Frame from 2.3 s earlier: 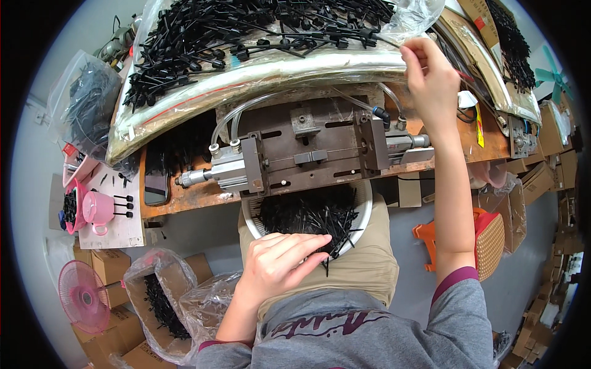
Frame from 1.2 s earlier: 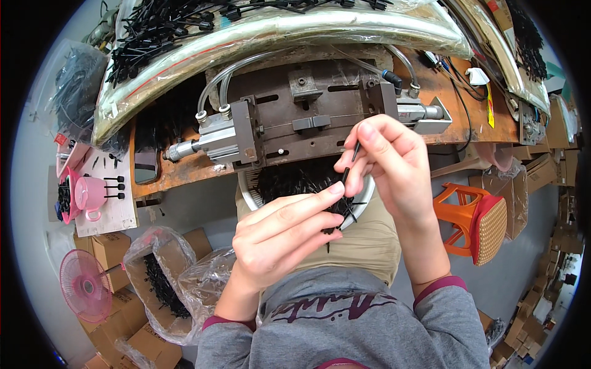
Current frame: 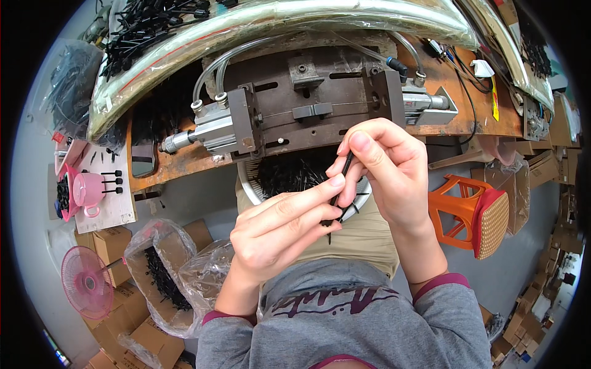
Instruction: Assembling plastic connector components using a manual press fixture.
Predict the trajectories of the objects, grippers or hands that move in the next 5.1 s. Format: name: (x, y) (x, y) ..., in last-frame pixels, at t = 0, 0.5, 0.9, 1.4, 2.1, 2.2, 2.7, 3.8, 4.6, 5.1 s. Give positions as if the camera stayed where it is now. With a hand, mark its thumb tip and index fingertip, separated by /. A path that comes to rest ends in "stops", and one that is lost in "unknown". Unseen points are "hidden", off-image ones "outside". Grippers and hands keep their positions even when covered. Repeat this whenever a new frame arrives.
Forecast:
black plastic connector stem: (341, 180) (337, 161) (314, 113) (313, 107) (333, 164) (337, 173) hidden hidden hidden hidden
black plastic connector stem: hidden hidden hidden hidden hidden hidden hidden (323, 130) (313, 107) (314, 113)
left hand: (336, 227)/(331, 205) (331, 208)/(327, 188) (322, 160)/(318, 145) (323, 158)/(320, 142) (343, 212)/(337, 199) (343, 219)/(338, 207) (337, 229)/(336, 215) (332, 182)/(333, 157) (323, 156)/(319, 140) (329, 168)/(327, 146)
right hand: (358, 134)/(341, 148) (335, 158)/(326, 157) (348, 161)/(347, 149) (383, 6)/outside outside outside outside (362, 137)/(362, 117) (378, 146)/(382, 135) (363, 168)/(365, 148)

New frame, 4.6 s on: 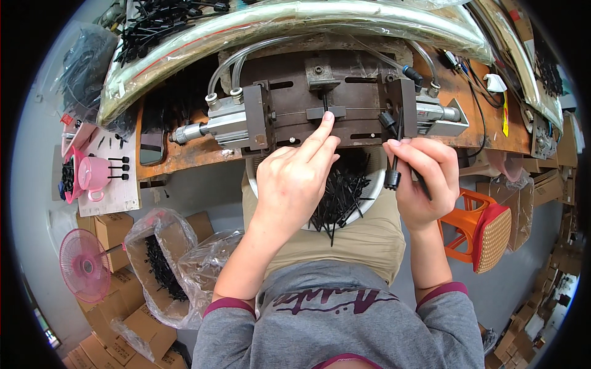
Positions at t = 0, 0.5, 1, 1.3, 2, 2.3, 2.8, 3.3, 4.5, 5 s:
black plastic connector stem: (396, 155) (388, 144) (363, 168) (367, 179) (363, 187) (360, 179) (325, 109) (326, 109) hidden hidden
black plastic connector stem: hidden hidden (410, 140) (401, 152) (406, 160) (401, 155) (385, 154) (387, 150) (345, 142) (325, 107)
black plastic connector stem: hidden hidden (409, 153) (409, 156) (408, 169) (405, 164) (386, 159) (390, 155) (389, 148) (379, 158)
left hand: (333, 158)/(330, 142) (338, 171)/(338, 149) (348, 211)/(358, 193) (342, 240)/(350, 215) (342, 242)/(347, 218) (338, 229)/(344, 207) (328, 156)/(328, 143) (332, 159)/(332, 143) (339, 197)/(339, 174) (330, 159)/(329, 141)
right hand: (388, 152)/(394, 142) (372, 173)/(376, 154) (380, 144)/(375, 126) (386, 147)/(360, 143) (376, 160)/(363, 163) (373, 154)/(361, 149) (371, 162)/(362, 142) (376, 156)/(360, 160) (372, 147)/(362, 132) (370, 163)/(363, 151)

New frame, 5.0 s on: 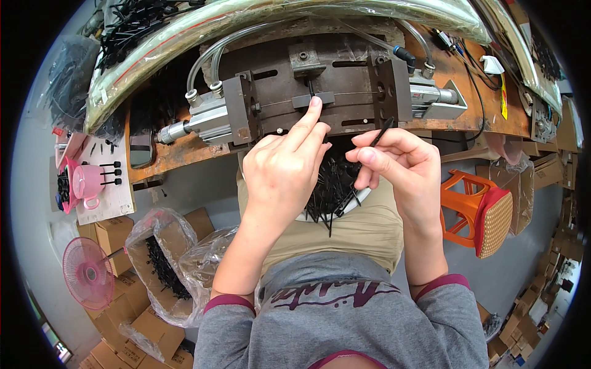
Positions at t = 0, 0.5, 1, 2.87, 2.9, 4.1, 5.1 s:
black plastic connector stem: (312, 94) (316, 112) hidden hidden hidden hidden hidden
black plastic connector stem: (373, 145) (369, 153) (316, 102) hidden hidden hidden hidden
left hand: (321, 148)/(319, 130) (353, 193)/(364, 167) (322, 155)/(322, 136) (156, 114)/(126, 117) (156, 114)/(125, 115) (291, 197)/(271, 183) (333, 164)/(325, 135)
right hand: (363, 151)/(356, 138) (362, 135)/(370, 144) (359, 140)/(353, 134) (361, 170)/(357, 165) (360, 171)/(355, 166) outside (360, 125)/(357, 107)

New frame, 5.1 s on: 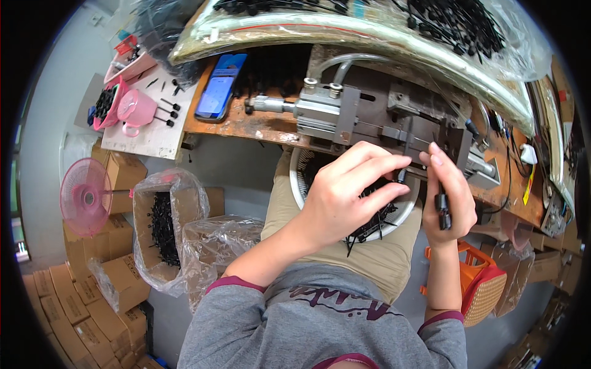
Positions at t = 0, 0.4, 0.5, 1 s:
black plastic connector stem: (406, 150) (396, 133) stops
bunch of black connector stems: (442, 194) (456, 203) (453, 202) (428, 202)
left hand: (399, 191)/(406, 165) (386, 179)/(391, 165) stops
right hand: (428, 169)/(435, 155) (443, 179)/(454, 174) (440, 182)/(451, 176) (417, 198)/(426, 185)

